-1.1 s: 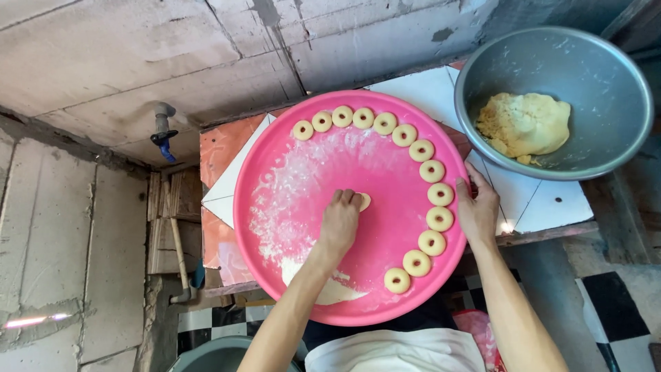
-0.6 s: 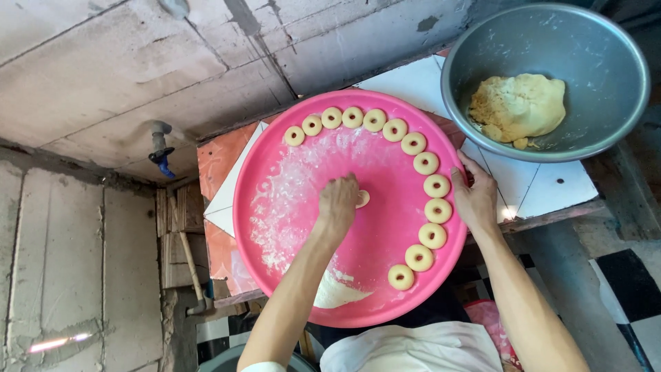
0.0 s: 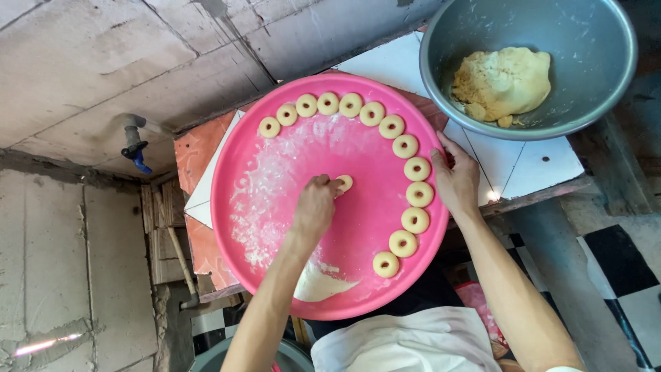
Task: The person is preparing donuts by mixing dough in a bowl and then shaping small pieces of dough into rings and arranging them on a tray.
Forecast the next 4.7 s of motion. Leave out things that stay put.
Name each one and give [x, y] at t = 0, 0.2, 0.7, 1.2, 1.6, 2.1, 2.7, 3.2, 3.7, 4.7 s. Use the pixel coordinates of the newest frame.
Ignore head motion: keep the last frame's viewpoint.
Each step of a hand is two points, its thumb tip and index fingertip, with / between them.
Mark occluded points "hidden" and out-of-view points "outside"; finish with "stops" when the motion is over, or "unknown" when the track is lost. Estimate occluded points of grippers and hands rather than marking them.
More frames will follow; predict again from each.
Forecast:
small piece of pale yellow dough: [343, 184] [346, 180] [347, 174] [356, 157] [342, 174] [347, 172] [353, 170] [346, 177] [345, 178] [342, 180]
left hand: [337, 194]/[339, 189] [339, 186]/[331, 163] [343, 189]/[342, 176] [342, 154]/[348, 151] [327, 187]/[335, 180] [341, 174]/[349, 166] [342, 167]/[341, 149] [337, 189]/[346, 181] [346, 162]/[348, 161] [334, 190]/[334, 185]

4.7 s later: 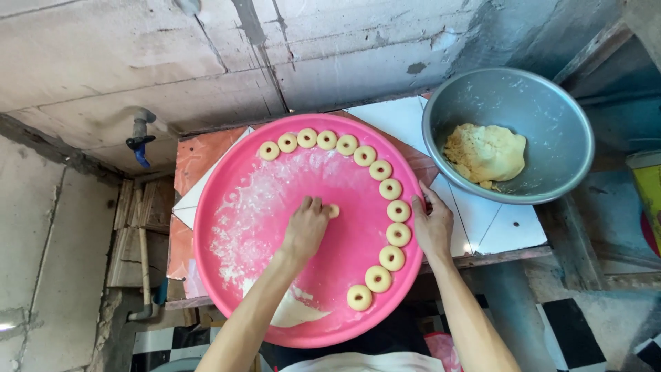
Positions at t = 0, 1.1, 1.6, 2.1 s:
left hand: [324, 218]/[325, 214] [327, 221]/[322, 197] [331, 230]/[333, 227] [340, 208]/[332, 202]

